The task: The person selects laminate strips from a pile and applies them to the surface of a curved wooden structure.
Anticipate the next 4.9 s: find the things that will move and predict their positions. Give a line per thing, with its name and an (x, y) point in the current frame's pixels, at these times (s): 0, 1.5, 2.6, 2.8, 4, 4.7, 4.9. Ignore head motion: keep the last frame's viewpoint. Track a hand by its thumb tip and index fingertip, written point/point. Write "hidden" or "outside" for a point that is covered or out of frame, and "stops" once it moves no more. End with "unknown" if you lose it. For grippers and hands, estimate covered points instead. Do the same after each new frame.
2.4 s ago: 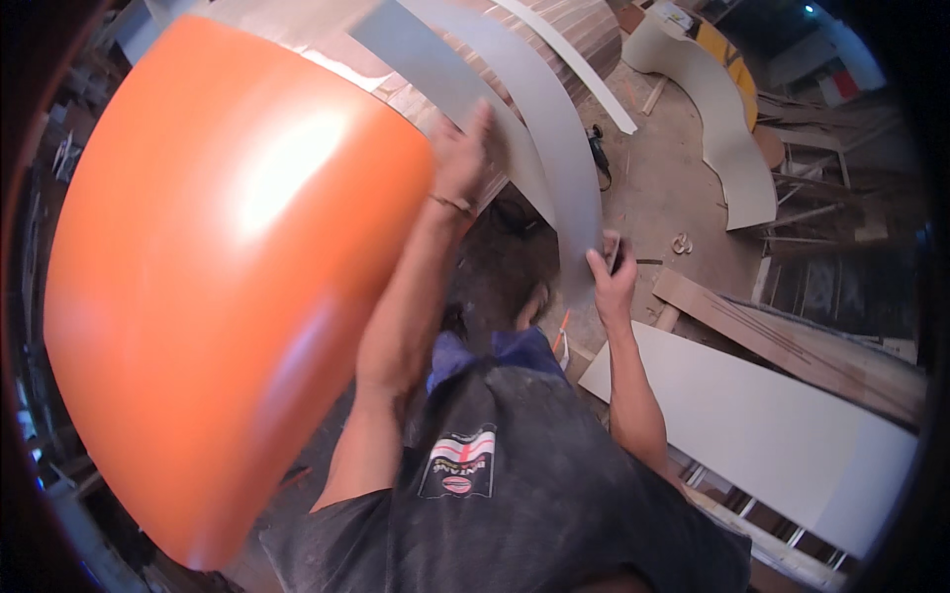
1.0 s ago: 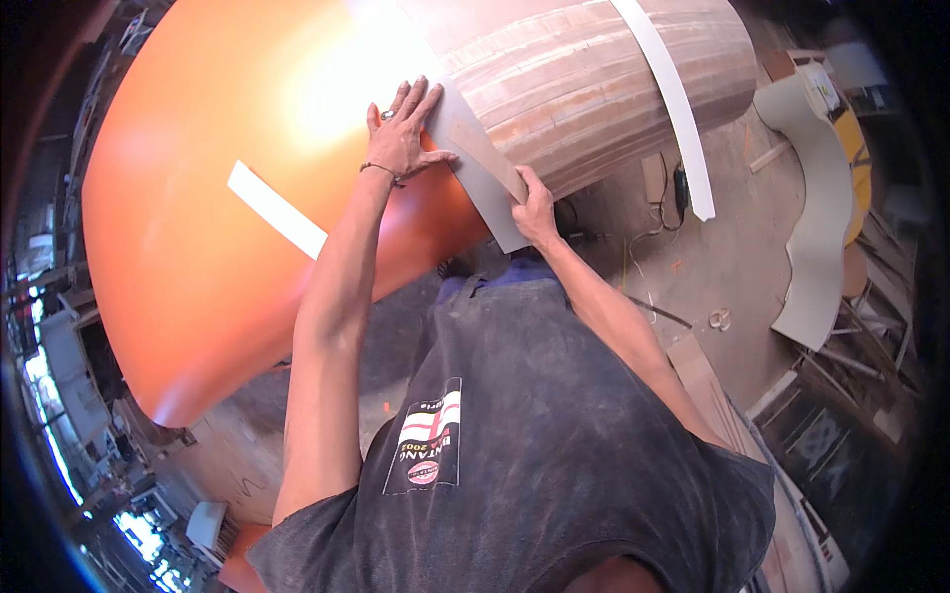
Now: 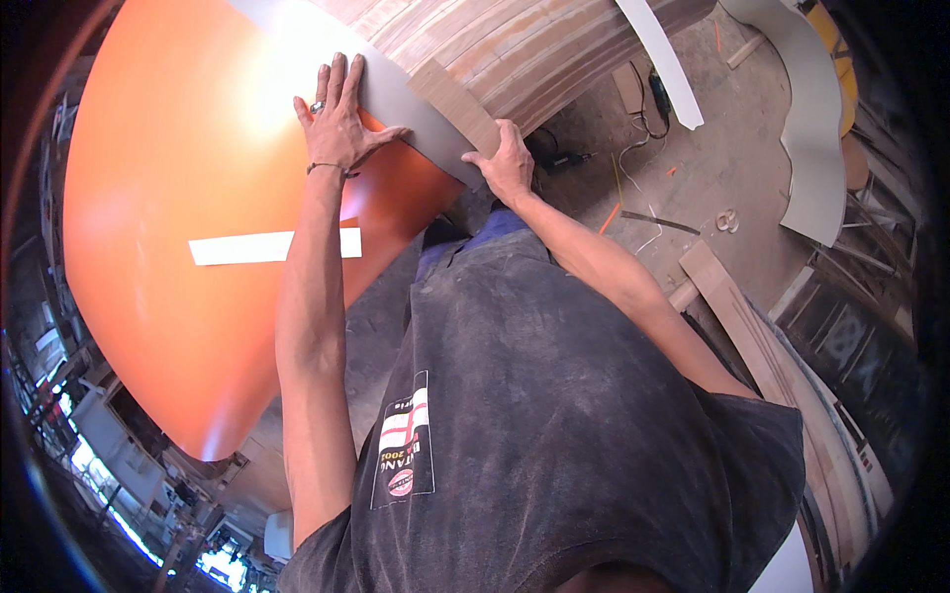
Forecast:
long grey laminate strip: (380, 86) (374, 81) (367, 70) (358, 64) (363, 49) (371, 60) (373, 61)
brown wood-grain laminate strip: (456, 107) (516, 131) (502, 138) (495, 140) (525, 145) stops
left hand: (405, 131)/(361, 58) (435, 157)/(383, 77) (434, 159)/(389, 78) (434, 159)/(388, 78) (386, 67)/(339, 10) (399, 118)/(359, 30) (402, 115)/(361, 30)
right hand: (468, 154)/(494, 124) (465, 175)/(504, 154) (463, 173)/(485, 163) (453, 162)/(481, 162) (474, 170)/(501, 164) (472, 174)/(509, 168) (473, 175)/(511, 169)

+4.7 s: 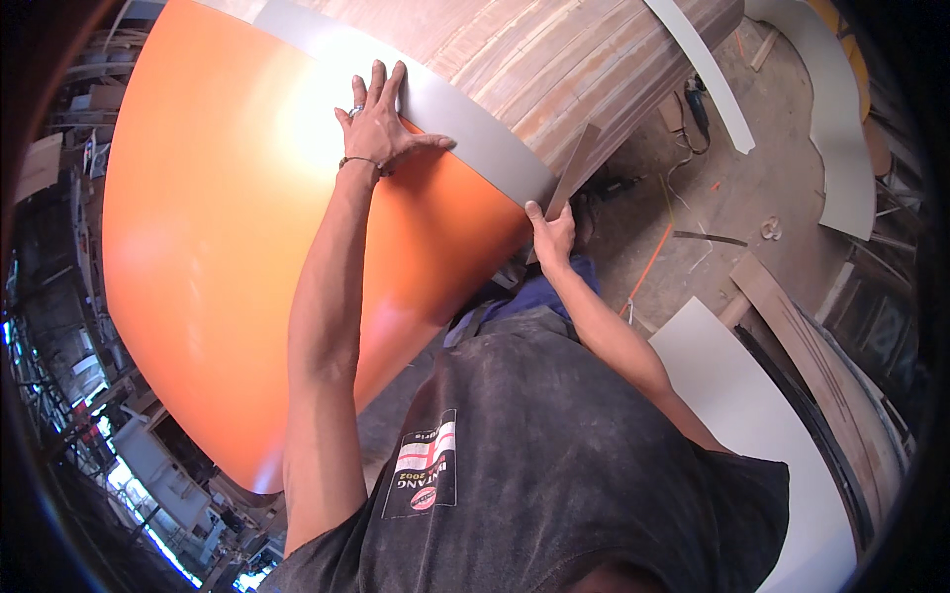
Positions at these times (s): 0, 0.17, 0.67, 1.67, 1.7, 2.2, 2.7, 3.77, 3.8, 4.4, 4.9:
long grey laminate strip: (416, 95) (417, 96) (421, 91) (424, 107) (426, 107) (419, 116) (416, 118) (418, 114) (419, 113) (415, 116) (410, 119)
brown wood-grain laminate strip: (573, 172) (572, 173) (569, 171) (555, 165) (556, 165) (558, 174) (561, 179) (537, 165) (537, 166) (532, 174) (533, 181)
left hand: (450, 150)/(401, 66) (453, 147)/(403, 66) (461, 151)/(399, 61) (473, 166)/(445, 69) (475, 169)/(453, 71) (516, 196)/(510, 106) (515, 193)/(503, 104) (514, 189)/(507, 103) (514, 189)/(507, 103) (515, 186)/(507, 107) (530, 201)/(533, 121)

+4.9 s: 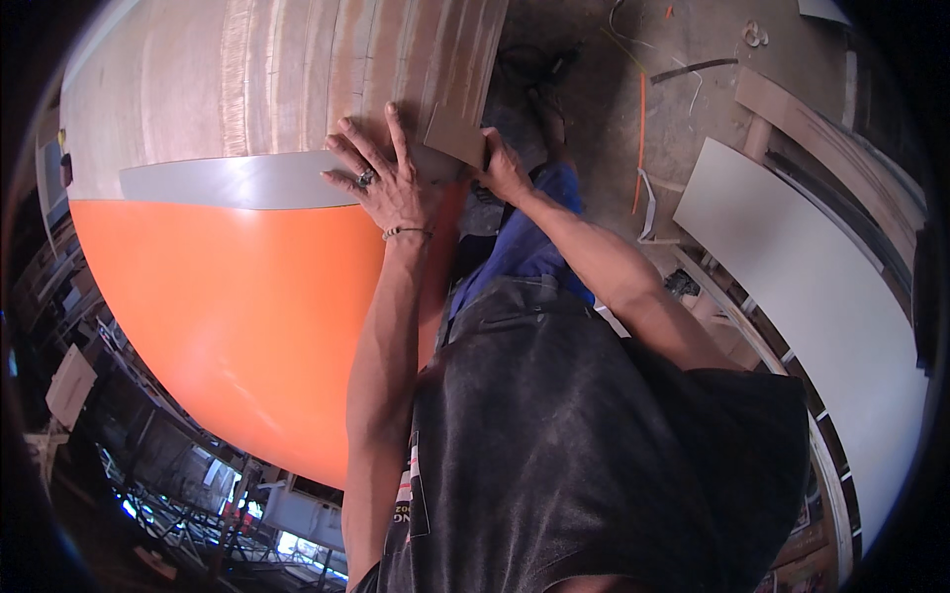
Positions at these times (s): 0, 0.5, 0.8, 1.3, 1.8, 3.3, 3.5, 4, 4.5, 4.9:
long grey laminate strip: (294, 179) (295, 180) (294, 176) (293, 166) (296, 175) (283, 155) (282, 151) (292, 150) stops
brown wood-grain laminate strip: (456, 136) (455, 131) (493, 139) (456, 153) (456, 150) (487, 117) (484, 118) (480, 113) (481, 122) (507, 119)
left hand: (455, 170)/(391, 106) (445, 161)/(391, 105) (438, 161)/(389, 103) (428, 158)/(387, 99) (418, 183)/(376, 111) (396, 176)/(348, 118) (399, 171)/(350, 114) (416, 169)/(361, 106) (423, 173)/(370, 106) unknown
right hand: (462, 167)/(479, 136) (468, 165)/(483, 132) (471, 186)/(474, 172) (445, 208)/(455, 214) (451, 202)/(456, 203) (449, 170)/(466, 162) (448, 168)/(466, 158) (442, 167)/(462, 155) (441, 169)/(464, 152) (451, 156)/(472, 142)

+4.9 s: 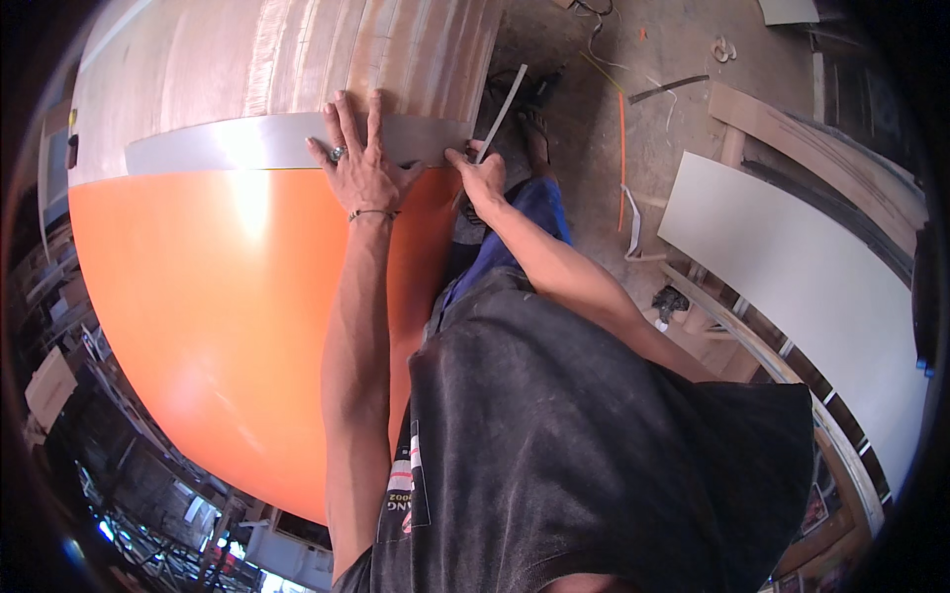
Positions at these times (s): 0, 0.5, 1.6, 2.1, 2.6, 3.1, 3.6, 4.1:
long grey laminate strip: (297, 141) (298, 140) (302, 154) (302, 153) (313, 155) (302, 158) (300, 154) (293, 149)
brown wood-grain laminate strip: (499, 119) (489, 110) (464, 116) (450, 111) (447, 120) (458, 122) (465, 118) (463, 110)
right hand: (446, 153)/(465, 143) (452, 157)/(478, 132) (452, 164)/(460, 139) (454, 162)/(468, 115) (460, 162)/(470, 117) (470, 166)/(477, 117) (470, 162)/(479, 118) (469, 160)/(478, 110)

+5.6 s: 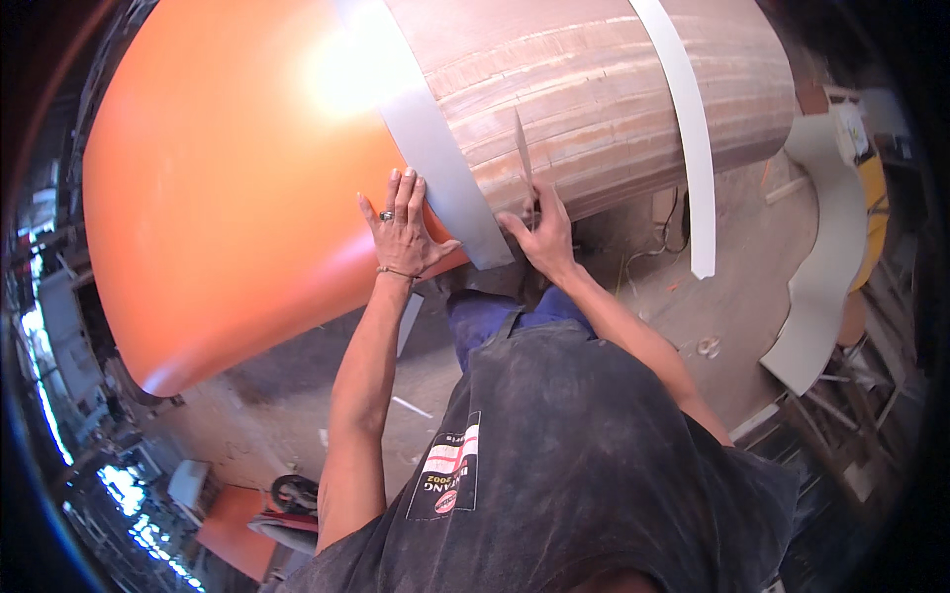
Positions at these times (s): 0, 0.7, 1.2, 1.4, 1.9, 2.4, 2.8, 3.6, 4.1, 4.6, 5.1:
long grey laminate strip: (416, 119) (420, 117) (422, 118) (419, 120) (420, 131) (416, 134) (416, 134) (416, 135) (449, 129) stops
brown wood-grain laminate strip: (524, 160) (515, 96) (515, 96) (515, 96) (515, 96) (515, 96) (510, 82) (461, 135) (431, 155) (426, 157) (425, 160)
right hand: (500, 220)/(528, 177) (445, 187)/(419, 130) (442, 186)/(417, 129) (440, 187)/(414, 129) (437, 187)/(413, 131) (436, 187)/(423, 127) (500, 146)/(543, 96) (499, 180)/(513, 172) (463, 195)/(477, 191) (455, 200)/(473, 192) (450, 226)/(460, 171)

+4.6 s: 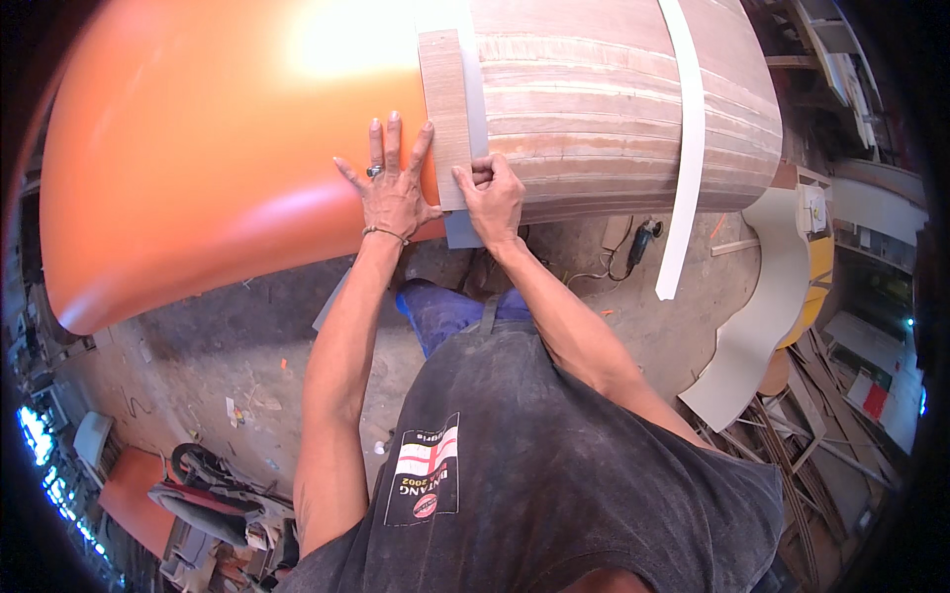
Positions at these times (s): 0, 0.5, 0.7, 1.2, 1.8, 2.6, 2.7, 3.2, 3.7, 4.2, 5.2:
right hand: (456, 170)/(476, 168) (442, 195)/(472, 144) (440, 194)/(469, 136) (432, 195)/(455, 126) (433, 198)/(452, 128) (432, 198)/(455, 131) (433, 199)/(457, 132) (433, 198)/(455, 131) (431, 198)/(444, 134) (441, 201)/(432, 167) (467, 205)/(443, 194)

